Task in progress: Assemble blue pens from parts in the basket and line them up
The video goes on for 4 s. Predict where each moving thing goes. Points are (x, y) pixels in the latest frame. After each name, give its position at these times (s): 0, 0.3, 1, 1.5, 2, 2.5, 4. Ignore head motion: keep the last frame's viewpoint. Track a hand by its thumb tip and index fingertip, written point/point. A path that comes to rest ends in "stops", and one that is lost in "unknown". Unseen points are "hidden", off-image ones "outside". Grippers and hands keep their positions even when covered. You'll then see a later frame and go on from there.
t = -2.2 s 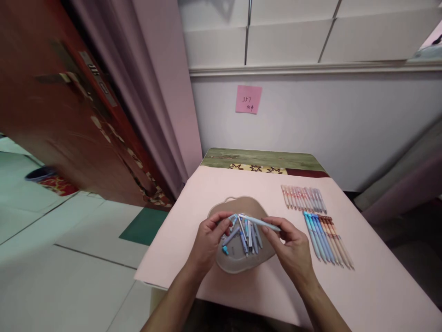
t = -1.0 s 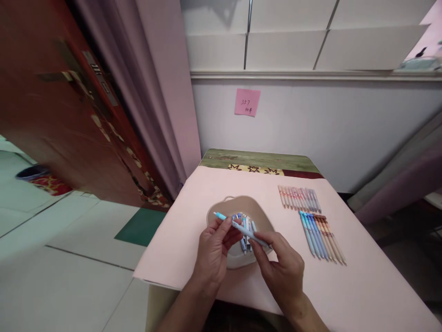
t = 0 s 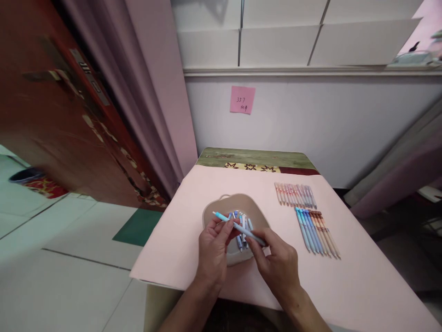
light blue pen: (240, 228) (239, 229) (269, 216) (264, 183) (255, 188) (254, 188) (234, 245)
left hand: (234, 221)/(229, 216) (237, 221)/(230, 216) (234, 236)/(229, 223) (225, 237)/(232, 238) unknown
right hand: (253, 239)/(252, 239) (246, 243)/(252, 234) (271, 225)/(264, 229) (262, 192)/(259, 191) (256, 192)/(256, 194) (256, 195)/(256, 198) (234, 253)/(234, 253)

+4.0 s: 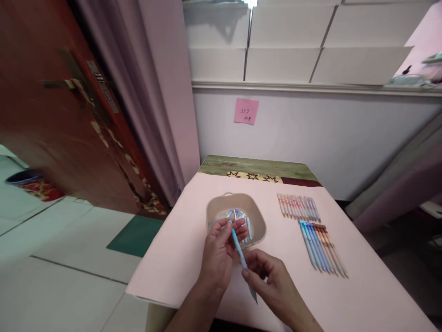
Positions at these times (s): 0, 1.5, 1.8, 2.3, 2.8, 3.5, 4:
light blue pen: (242, 261) (301, 235) (301, 233) (302, 241) stops
left hand: (235, 222)/(233, 221) (251, 253)/(249, 253) (235, 241)/(233, 240) (211, 223)/(204, 219) (219, 219)/(215, 215) (223, 200)/(224, 201) (228, 210)/(231, 211)
right hand: (242, 270)/(241, 269) (308, 244)/(308, 247) (308, 243)/(308, 247) (343, 227)/(342, 233) (350, 216)/(351, 223) (312, 211)/(313, 215) (324, 222)/(325, 227)

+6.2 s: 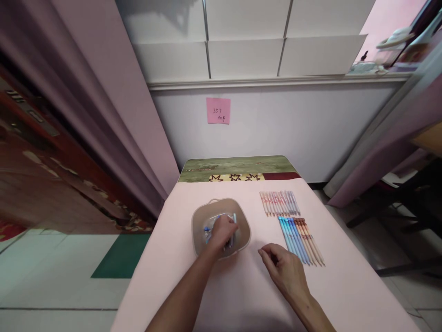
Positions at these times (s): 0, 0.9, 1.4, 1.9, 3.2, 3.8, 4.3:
pale blue pen barrel: hidden (186, 247) (180, 249) (182, 249) (196, 252) (183, 246) (172, 250)
right hand: (263, 251)/(263, 257) (225, 226)/(226, 223) (232, 218)/(230, 219) (230, 230)/(228, 230) (231, 220)/(233, 222) (228, 221)/(228, 222) (224, 236)/(226, 234)

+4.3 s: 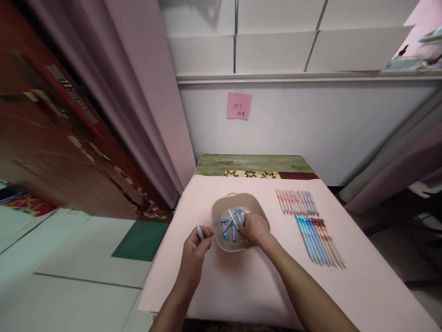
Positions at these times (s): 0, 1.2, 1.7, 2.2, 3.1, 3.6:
blue pen top with clicker: (241, 219) (208, 236) (208, 232) (208, 233) (216, 232) (215, 238)
left hand: (212, 238)/(211, 237) (212, 234)/(209, 232) (211, 231)/(209, 229) (217, 235)/(211, 233) (222, 232)/(219, 229) (225, 238)/(222, 234)
right hand: (243, 227)/(245, 226) (235, 212)/(237, 207) unknown

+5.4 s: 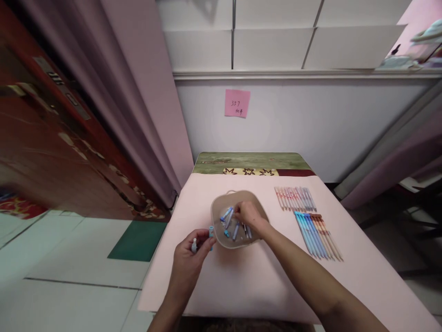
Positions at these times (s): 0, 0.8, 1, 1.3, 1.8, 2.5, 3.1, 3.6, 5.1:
pale blue pen barrel: (194, 246) (204, 242) (208, 242) (205, 247) (194, 232) (224, 237) (254, 226) (246, 234) (243, 245)
white pen refill: hidden hidden hidden hidden hidden (214, 227) (233, 225) hidden hidden
blue pen top with clicker: (211, 231) (221, 230) (225, 230) (222, 231) (208, 225) (196, 216) (219, 228) (211, 222) (213, 227)
left hand: (214, 239)/(213, 238) (225, 237)/(224, 236) (228, 237)/(228, 235) (225, 240)/(225, 237) (208, 222)/(213, 221) (200, 216)/(201, 213) (221, 231)/(222, 227) (213, 221)/(212, 221) (220, 225)/(219, 226)
right hand: (237, 218)/(238, 216) (235, 213)/(234, 215) (229, 219)/(228, 219) (226, 228)/(224, 226) (216, 244)/(216, 241) (229, 242)/(227, 237) (255, 229)/(251, 225) (249, 240)/(245, 233) (251, 253)/(248, 248)

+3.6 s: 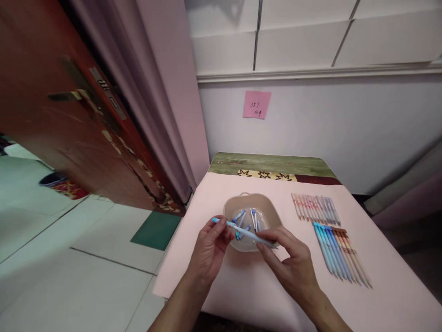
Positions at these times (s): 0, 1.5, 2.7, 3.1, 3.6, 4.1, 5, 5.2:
pale blue pen barrel: (259, 239) (255, 249) (270, 231) (259, 233) hidden hidden hidden hidden
blue pen top with clicker: (224, 222) (225, 227) (229, 231) (231, 231) (230, 231) (246, 220) (249, 222) (256, 216)
left hand: (226, 221)/(225, 221) (232, 226)/(232, 227) (228, 228)/(231, 222) (233, 230)/(232, 230) (231, 231)/(228, 225) (236, 218)/(244, 218) (243, 223)/(247, 220) (244, 223)/(250, 221)
right hand: (262, 245)/(258, 237) (263, 259)/(260, 253) (273, 240)/(275, 234) (263, 237)/(261, 233) (256, 220)/(254, 220) (247, 215)/(244, 213) (254, 213)/(256, 214) (259, 214)/(260, 210)

